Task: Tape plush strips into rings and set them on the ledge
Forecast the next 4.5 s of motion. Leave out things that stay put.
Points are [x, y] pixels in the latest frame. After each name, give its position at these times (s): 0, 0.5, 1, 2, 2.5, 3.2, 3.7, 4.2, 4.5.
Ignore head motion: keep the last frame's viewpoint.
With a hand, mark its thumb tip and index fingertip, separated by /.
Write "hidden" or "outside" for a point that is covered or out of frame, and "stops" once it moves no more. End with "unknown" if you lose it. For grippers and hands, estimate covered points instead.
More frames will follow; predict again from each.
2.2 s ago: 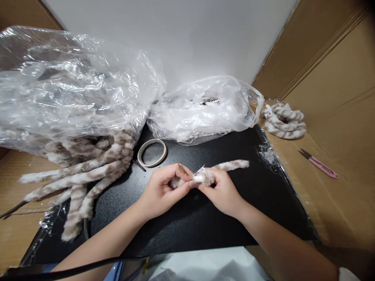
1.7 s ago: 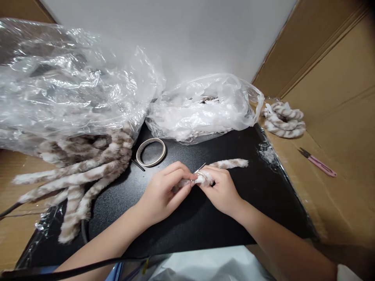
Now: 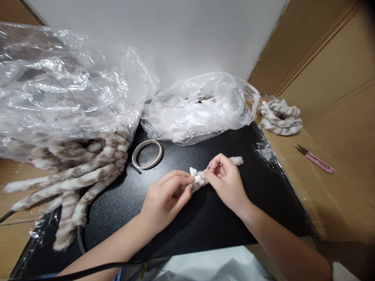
brown and white plush strip with white tag: [199, 180] [194, 183] [194, 185] [190, 192] [186, 196] [193, 184] [191, 201] [192, 212] [197, 213]
left hand: [190, 186]/[194, 185] [192, 185]/[194, 186] [195, 186]/[197, 188] [193, 182]/[187, 183] [194, 180]/[191, 180] [194, 188]/[188, 189] [198, 185]/[197, 194] [197, 177]/[199, 191] [194, 170]/[187, 185]
right hand: [205, 171]/[212, 173] [198, 174]/[198, 177] [198, 176]/[201, 172] [198, 182]/[196, 190] [202, 185]/[199, 189] [195, 182]/[197, 184] [206, 166]/[203, 168] [202, 165]/[201, 166] [216, 158]/[216, 155]

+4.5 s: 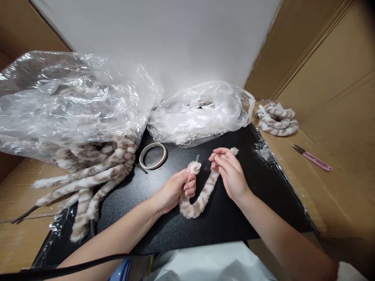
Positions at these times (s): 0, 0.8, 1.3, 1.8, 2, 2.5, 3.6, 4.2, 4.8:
brown and white plush strip with white tag: [198, 206] [206, 192] [214, 192] [209, 174] [221, 168] [219, 168] [206, 162] stops
pink thread snips: [312, 158] [312, 158] [312, 158] [312, 158] [312, 158] [316, 156] [207, 174] stops
left hand: [195, 168]/[189, 182] [182, 169]/[172, 167] [197, 179]/[195, 179] [202, 185]/[201, 174] [203, 184]/[202, 174] [207, 188]/[206, 173] [199, 180]/[199, 169] [199, 183]/[201, 172] [201, 182]/[202, 172]
right hand: [215, 156]/[215, 154] [204, 176]/[204, 181] [196, 178]/[196, 172] [198, 170]/[190, 169] [229, 157]/[226, 152] [311, 153]/[309, 159] [204, 177]/[211, 180] [199, 179]/[207, 182] [200, 179]/[210, 184]

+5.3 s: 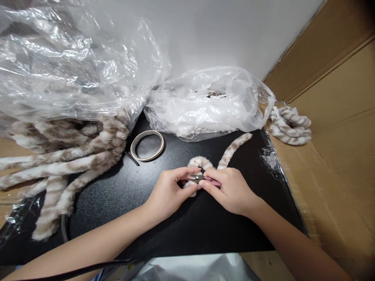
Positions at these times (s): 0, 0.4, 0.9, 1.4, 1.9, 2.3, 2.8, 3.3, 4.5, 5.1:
brown and white plush strip with white tag: [209, 166] [209, 166] [210, 167] [213, 167] [213, 167] [215, 169] [216, 170] [208, 166] [239, 160] [124, 149]
pink thread snips: [207, 180] [207, 180] [207, 181] [204, 180] [203, 179] [279, 158] [304, 165] [321, 177] stops
left hand: [201, 184]/[202, 173] [199, 185]/[202, 173] [199, 185]/[202, 173] [200, 183]/[200, 173] [200, 183]/[199, 173] [201, 184]/[200, 172] [201, 183]/[202, 168] [200, 181]/[195, 155] [179, 164]/[187, 158] [130, 142]/[135, 151]
right hand: [201, 182]/[213, 189] [200, 184]/[210, 189] [200, 184]/[209, 190] [198, 182]/[202, 185] [201, 181]/[208, 189] [268, 154]/[267, 154] [295, 161]/[296, 162] [198, 166]/[193, 145] [310, 131]/[326, 121] [163, 209]/[166, 172]

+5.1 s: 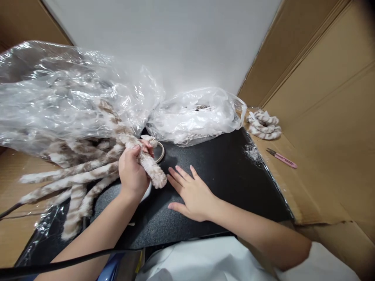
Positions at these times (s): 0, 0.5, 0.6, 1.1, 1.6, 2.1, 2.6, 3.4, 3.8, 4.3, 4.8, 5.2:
brown and white plush strip with white tag: [138, 152] [147, 153] [149, 153] [153, 153] [154, 152] [156, 152] [171, 163] [190, 170] [186, 174] [189, 173] stops
left hand: [142, 147]/[146, 153] [151, 149]/[155, 155] [153, 150]/[156, 157] [158, 151]/[159, 158] [160, 153]/[162, 158] [164, 154]/[164, 161] [177, 159]/[176, 173] [185, 159]/[180, 151] [184, 158]/[178, 158] [185, 160]/[186, 154] [187, 163]/[193, 157] [192, 167]/[198, 161]
right hand: [168, 202]/[168, 174] [213, 166]/[218, 148] [191, 177]/[195, 154] [226, 153]/[229, 140] [229, 164]/[226, 147] [233, 173]/[228, 156] [201, 165]/[197, 163] [199, 166]/[211, 175] [196, 175]/[210, 182] [196, 172]/[203, 184] [197, 168]/[198, 181] [196, 169]/[196, 183]

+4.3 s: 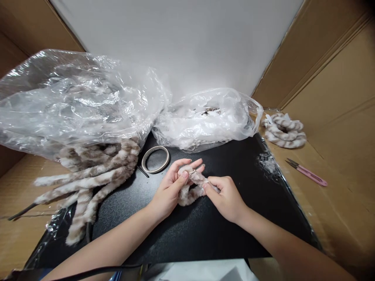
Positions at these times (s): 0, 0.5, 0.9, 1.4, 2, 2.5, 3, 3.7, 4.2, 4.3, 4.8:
brown and white plush strip with white tag: [193, 186] [195, 186] [196, 187] [198, 188] [196, 192] [198, 190] [206, 186] [198, 194] [200, 204] stops
left hand: [189, 172]/[191, 164] [192, 176]/[199, 169] [197, 181]/[204, 173] [200, 187]/[205, 179] [199, 186]/[203, 178] [198, 186]/[201, 183] [177, 160]/[178, 163] [185, 166]/[179, 171] [192, 180]/[191, 193] [193, 183]/[192, 196] [196, 185]/[195, 187]
right hand: [202, 184]/[209, 198] [203, 181]/[204, 195] [201, 184]/[201, 197] [203, 180]/[204, 186] [201, 184]/[202, 188] [199, 186]/[206, 181] [211, 184]/[208, 180] [202, 181]/[195, 182] [199, 183]/[194, 180] [199, 184]/[195, 179] [198, 182]/[195, 183]

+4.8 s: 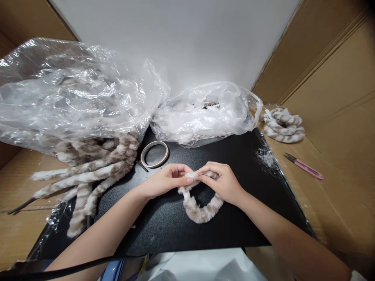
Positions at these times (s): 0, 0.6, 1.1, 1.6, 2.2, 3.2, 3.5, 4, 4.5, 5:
brown and white plush strip with white tag: [200, 200] [203, 190] stops
roll of white tape: [155, 154] [155, 154] [179, 147] [182, 113] [177, 128] [173, 136] [172, 140] [145, 140] [143, 137] [173, 142]
left hand: [195, 179]/[194, 181] [162, 168]/[160, 162] [175, 159]/[177, 163] [190, 144]/[195, 142] [188, 149]/[190, 152] [179, 147]/[178, 150] [181, 150]/[178, 154] [165, 142]/[157, 156] [167, 141]/[149, 152] [175, 152]/[165, 161]
right hand: [197, 176]/[194, 177] [210, 164]/[206, 164] [200, 161]/[201, 155] [197, 132]/[197, 129] [193, 141]/[198, 137] [190, 147]/[203, 134] [192, 143]/[192, 151] [217, 136]/[230, 146] [246, 128]/[266, 145] [187, 156]/[200, 153]

